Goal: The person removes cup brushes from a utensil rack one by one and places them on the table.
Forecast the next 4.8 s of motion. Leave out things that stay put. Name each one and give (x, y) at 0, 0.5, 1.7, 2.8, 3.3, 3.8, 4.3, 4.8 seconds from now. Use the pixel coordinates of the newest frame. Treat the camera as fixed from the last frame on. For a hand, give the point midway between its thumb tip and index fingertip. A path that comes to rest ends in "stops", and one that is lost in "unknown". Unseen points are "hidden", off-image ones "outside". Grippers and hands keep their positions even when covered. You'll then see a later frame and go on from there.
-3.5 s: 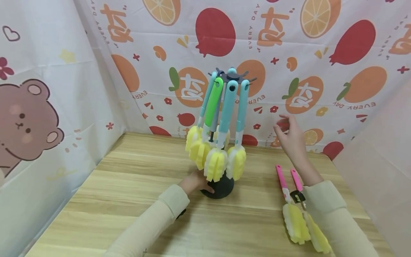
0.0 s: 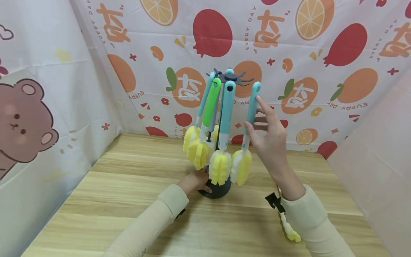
light blue-handled sponge cup brush: (248, 134) (249, 136) (256, 148) (258, 163) (260, 170) (261, 177) (262, 182) (266, 188)
right hand: (240, 111) (242, 112) (248, 121) (247, 133) (248, 139) (250, 145) (250, 149) (251, 157)

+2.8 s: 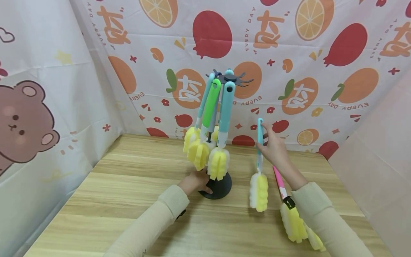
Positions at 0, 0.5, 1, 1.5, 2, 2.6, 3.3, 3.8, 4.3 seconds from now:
light blue-handled sponge cup brush: hidden (261, 171) (263, 178) (262, 180) (269, 191) (274, 196) (268, 193) stops
right hand: (248, 134) (249, 139) (251, 146) (251, 150) (252, 158) (253, 160) (252, 165) (253, 167) (254, 170)

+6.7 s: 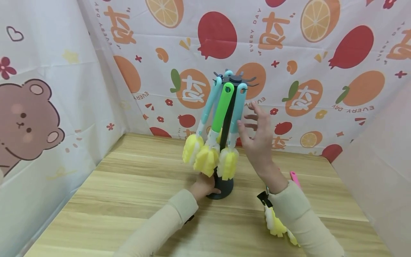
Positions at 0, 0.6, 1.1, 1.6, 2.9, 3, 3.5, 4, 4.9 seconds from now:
light blue-handled sponge cup brush: (233, 133) (233, 133) (236, 134) (237, 134) (252, 142) (253, 142) (255, 148) (258, 155) (253, 171)
left hand: (205, 182) (204, 175) (203, 172) (204, 172) (204, 168) (203, 167) (203, 170) (203, 170) (202, 173)
right hand: (234, 112) (224, 109) (228, 108) (229, 108) (247, 114) (247, 115) (250, 119) (250, 123) (242, 137)

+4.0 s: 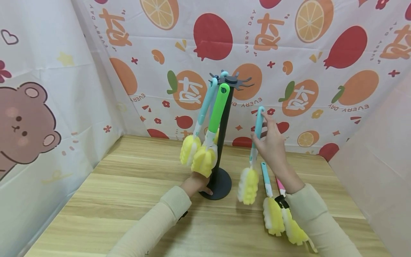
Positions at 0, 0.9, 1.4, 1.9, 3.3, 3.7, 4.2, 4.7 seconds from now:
light blue-handled sponge cup brush: (254, 155) (250, 171) (249, 178) (249, 183) (251, 190) stops
right hand: (246, 123) (239, 138) (237, 145) (237, 151) (237, 163) (237, 167) stops

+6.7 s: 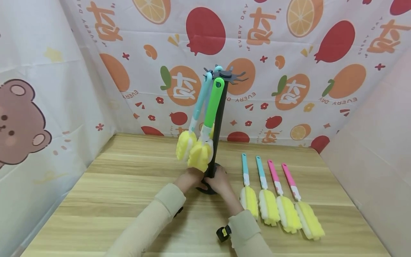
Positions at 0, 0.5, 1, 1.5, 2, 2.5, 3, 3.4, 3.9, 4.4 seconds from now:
green-handled sponge cup brush: (207, 127) (207, 127) (207, 127) (208, 127) (208, 127) (208, 126) (207, 125) (206, 125) (201, 130) (191, 132)
left hand: (197, 173) (188, 187) (195, 161) (205, 121) (206, 115) (205, 113) (204, 112) (204, 113) (199, 119) (188, 120)

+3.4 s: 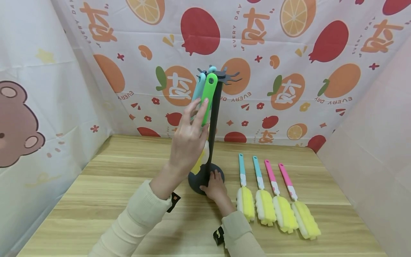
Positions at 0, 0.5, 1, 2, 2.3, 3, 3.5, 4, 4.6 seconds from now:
green-handled sponge cup brush: (201, 125) (196, 130) (187, 132) (157, 161) (159, 165) (163, 175) (163, 177) (165, 181) (166, 182)
left hand: (197, 112) (192, 118) (182, 119) (149, 137) (151, 142) (158, 153) (157, 158) (160, 163) (161, 165)

